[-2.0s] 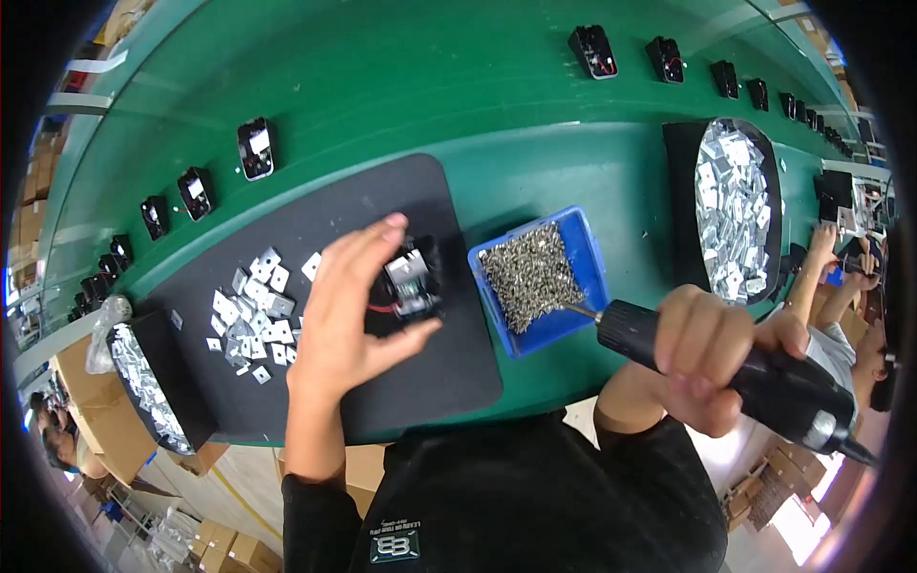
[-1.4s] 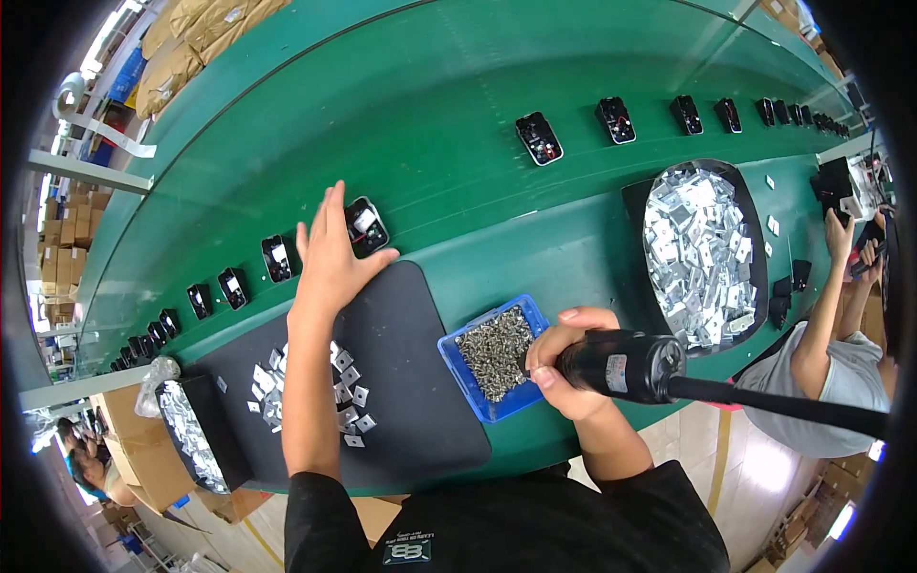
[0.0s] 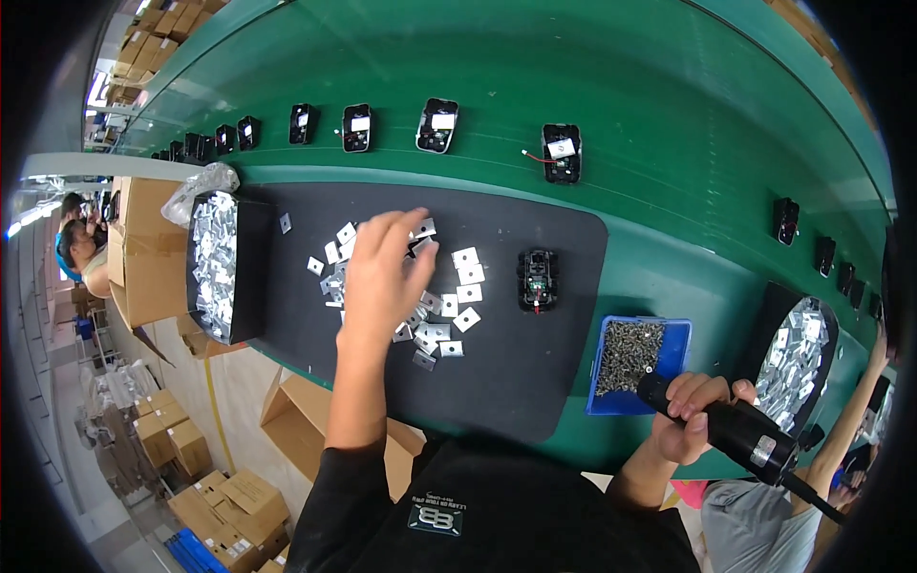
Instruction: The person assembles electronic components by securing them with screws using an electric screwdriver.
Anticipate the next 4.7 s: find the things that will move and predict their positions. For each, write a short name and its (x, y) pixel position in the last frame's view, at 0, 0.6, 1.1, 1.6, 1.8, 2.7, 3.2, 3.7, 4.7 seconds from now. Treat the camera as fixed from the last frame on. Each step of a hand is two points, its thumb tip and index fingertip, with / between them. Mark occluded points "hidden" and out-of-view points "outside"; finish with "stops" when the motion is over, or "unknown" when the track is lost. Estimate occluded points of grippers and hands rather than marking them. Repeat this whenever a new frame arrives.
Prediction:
black electric screwdriver: (721, 424) (715, 414) (713, 418) (737, 445) (743, 452) (737, 470) (731, 468) (731, 458) (719, 461)
black plastic component housing: (537, 279) (537, 279) (537, 279) (537, 279) (537, 279) (537, 279) (537, 279) (537, 279) (583, 386)
small square metal plate: hidden (528, 285) (529, 264) (555, 270) (555, 270) (555, 270) (555, 270) (555, 270) (594, 377)
left hand: (434, 253)/(425, 213) (520, 293)/(510, 276) (522, 271)/(515, 237) (516, 287)/(527, 256) (586, 386)/(604, 360) (614, 399)/(624, 388) (609, 399)/(616, 395) (511, 312)/(527, 221) (570, 421)/(599, 333)
right hand: (695, 421)/(742, 376) (676, 406)/(723, 367) (665, 405)/(715, 371) (711, 459)/(760, 421) (731, 486)/(787, 439) (732, 507)/(792, 462) (721, 505)/(785, 455) (720, 493)/(781, 441) (696, 504)/(771, 461)

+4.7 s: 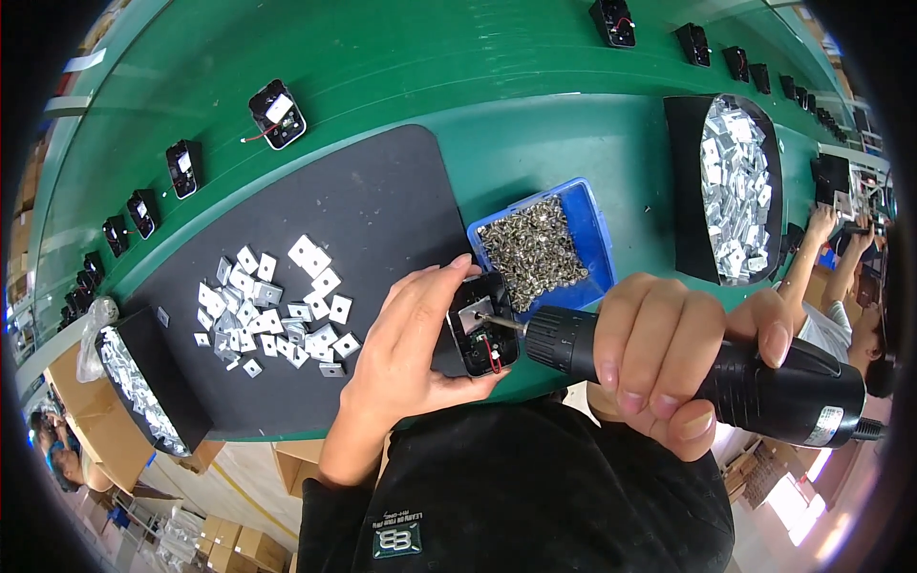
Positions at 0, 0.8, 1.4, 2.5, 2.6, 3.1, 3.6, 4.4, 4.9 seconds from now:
black electric screwdriver: (698, 370) (697, 382) (711, 287) (701, 286) (701, 286) (708, 296) stops
black plastic component housing: (480, 325) (504, 340) (359, 59) (290, 71) stops
black plastic component housing: (612, 21) (612, 21) (612, 21) (429, 196) (405, 233) stops
small square metal plate: (476, 314) (401, 143) (358, 48) (290, 66) stops
small square metal plate: hidden hidden hidden hidden hidden hidden (324, 258) (403, 240) (393, 221)
left hand: (500, 363)/(464, 256) (517, 358)/(501, 286) (355, 103)/(335, 42) (447, 239)/(433, 217) (424, 273)/(416, 245) (309, 271)/(290, 252) (329, 280)/(322, 273) (401, 250)/(386, 247) (394, 228)/(371, 214)
right hand: (685, 443)/(784, 340) (608, 430)/(713, 374) (630, 288)/(694, 227) (659, 292)/(701, 219) (659, 288)/(703, 223) (685, 308)/(727, 236) (676, 308)/(720, 238) (668, 312)/(713, 246) (663, 310)/(708, 245)

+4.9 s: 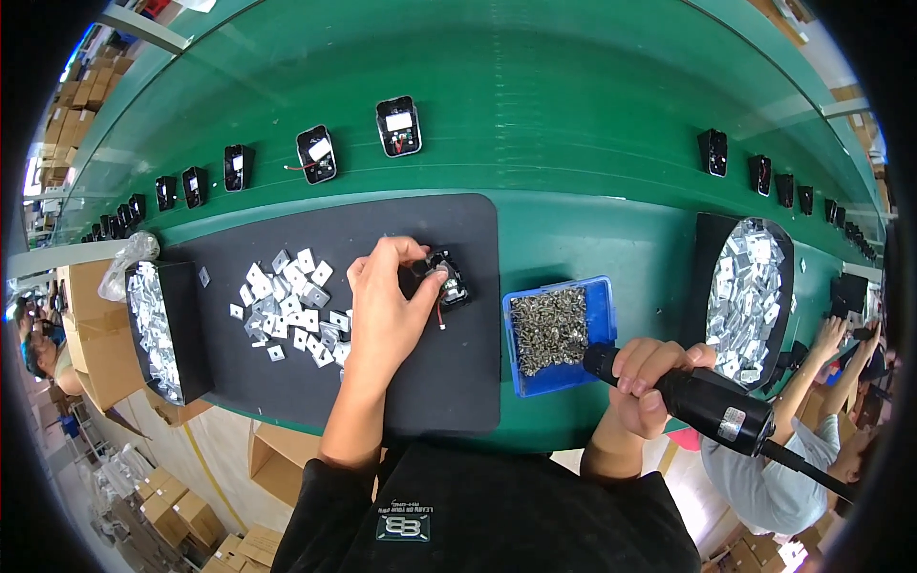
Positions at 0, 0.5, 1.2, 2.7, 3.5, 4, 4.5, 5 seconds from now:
black electric screwdriver: (683, 394) (693, 410) (704, 436) (706, 439) (688, 427) (642, 432) (630, 437) (616, 444)
black plastic component housing: (446, 279) (446, 279) (446, 279) (446, 279) (446, 279) (453, 334) (480, 364) (484, 367)
small square metal plate: (440, 271) (441, 282) (447, 288) (447, 288) (447, 288) (449, 322) (482, 342) hidden
left hand: (439, 276)/(423, 259) (435, 285)/(435, 260) (547, 372)/(553, 349) (558, 374)/(560, 359) (442, 347)/(424, 267) (465, 351)/(444, 282) (489, 378)/(488, 312) (488, 384)/(492, 316)
right hand: (643, 399)/(696, 352) (667, 425)/(721, 368) (703, 479)/(763, 415) (709, 482)/(776, 418) (687, 467)/(765, 386) (632, 476)/(754, 368) (602, 469)/(715, 402) (563, 462)/(652, 439)

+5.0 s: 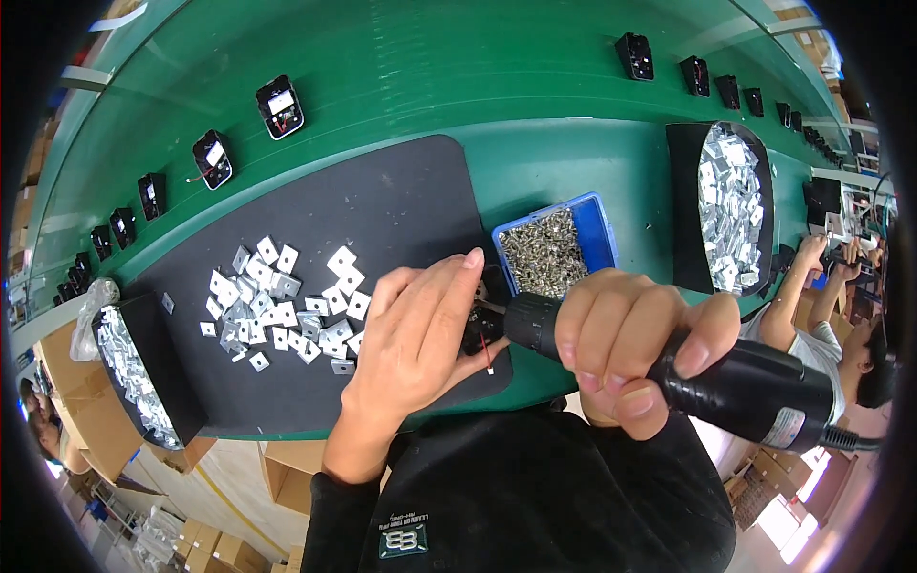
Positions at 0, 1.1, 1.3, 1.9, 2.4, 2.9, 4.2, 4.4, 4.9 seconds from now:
black electric screwdriver: (673, 365) (720, 295) (702, 298) (716, 297) (718, 291) (715, 289) (717, 293) (717, 291) (729, 307)
black plastic component housing: (484, 318) (392, 117) (377, 85) stops
black plastic component housing: (635, 56) (635, 56) (635, 56) (449, 183) (430, 242) stops
small square metal plate: hidden hidden hidden hidden hidden (354, 265) (426, 244) (427, 244) (427, 235)
left hand: (490, 338)/(482, 257) (483, 102)/(486, 13) (620, 92)/(634, 34) (446, 237)/(459, 196) (371, 304)/(353, 248) (363, 277)/(349, 265) (415, 262)/(405, 249) (404, 262)/(401, 246) (410, 271)/(399, 226)
right hand: (617, 402)/(711, 349) (657, 293)/(703, 247) (631, 297)/(681, 251) (687, 320)/(726, 250) (731, 312)/(757, 231) (720, 318)/(745, 240) (705, 323)/(737, 254) (703, 323)/(736, 254) (726, 342)/(766, 275)

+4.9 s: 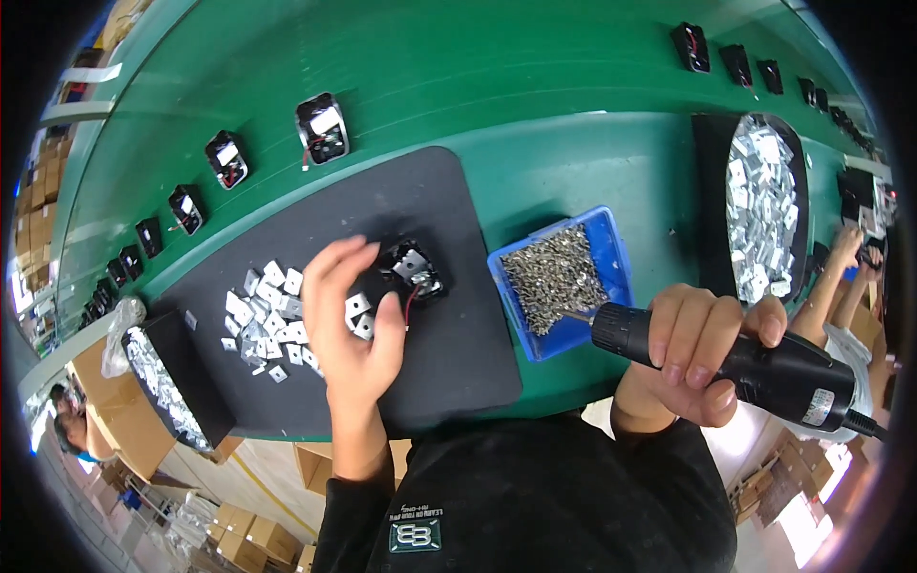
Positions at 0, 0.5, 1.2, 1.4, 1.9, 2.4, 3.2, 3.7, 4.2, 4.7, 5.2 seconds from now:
black electric screwdriver: (726, 361) (718, 417) (717, 413) (713, 405) (703, 393) (675, 429) (663, 451) (676, 466) (697, 471) (795, 406) (730, 295)
black plastic component housing: (413, 271) (413, 271) (413, 271) (413, 271) (413, 271) (447, 322) (488, 358) (512, 354) (531, 364) (384, 159) (349, 101)
small square metal plate: (410, 264) (410, 264) (410, 264) (410, 264) (424, 285) (440, 308) hidden hidden hidden (378, 146) (349, 94)
left hand: (395, 302)/(378, 261) (536, 361)/(538, 327) (533, 357)/(532, 337) (532, 355)/(530, 335) (483, 345)/(419, 268) (463, 341)/(422, 272) (512, 382)/(478, 309) (516, 383)/(509, 309) (529, 392)/(536, 316) (399, 195)/(380, 102) (598, 309)/(687, 265)
right hand: (715, 404)/(778, 323) (707, 487)/(793, 412) (724, 474)/(802, 398) (707, 470)/(792, 390) (708, 453)/(791, 364) (666, 509)/(774, 426) (613, 511)/(709, 465) (614, 506)/(765, 464) (619, 517)/(704, 508) (763, 464)/(850, 410) (649, 318)/(689, 235)

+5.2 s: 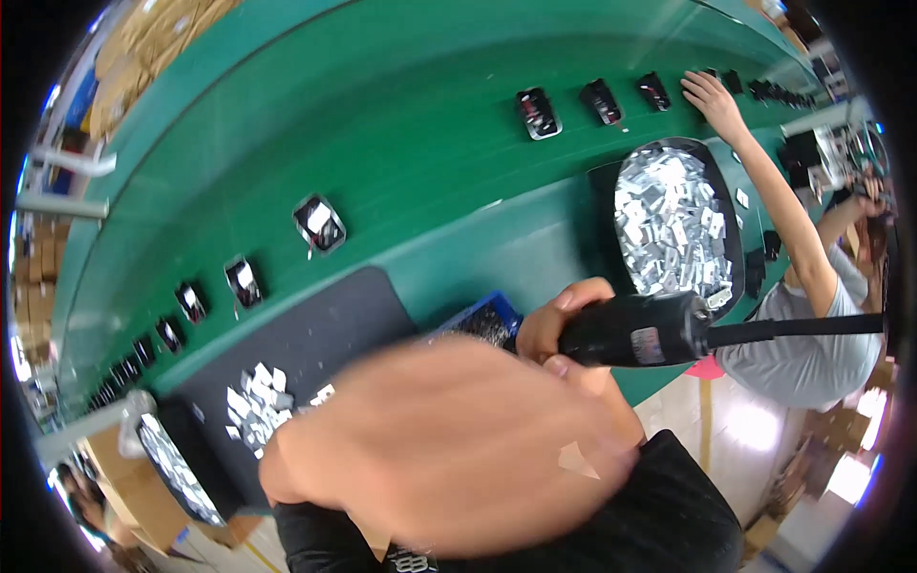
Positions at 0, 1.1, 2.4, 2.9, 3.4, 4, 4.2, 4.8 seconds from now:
black electric screwdriver: (609, 332) (609, 332) (604, 335) (603, 336) (600, 339) (600, 339) (601, 340) (622, 386)
black plastic component housing: (537, 113) (505, 119) (372, 345) stops
small square metal plate: hidden hidden (296, 395) (347, 373) (376, 337) (368, 333) stops
left hand: (461, 371)/(496, 331) (503, 158)/(492, 129) (300, 401)/(286, 391) (343, 379)/(332, 373) (376, 347)/(366, 339) (368, 338)/(359, 318) (370, 347)/(357, 315) (491, 392)/(484, 370)
right hand: (537, 368)/(554, 295) (530, 376)/(547, 306) (590, 356)/(599, 272) (577, 368)/(590, 279) (563, 376)/(581, 293) (562, 378)/(575, 294) (560, 376)/(576, 293) (633, 432)/(682, 341)

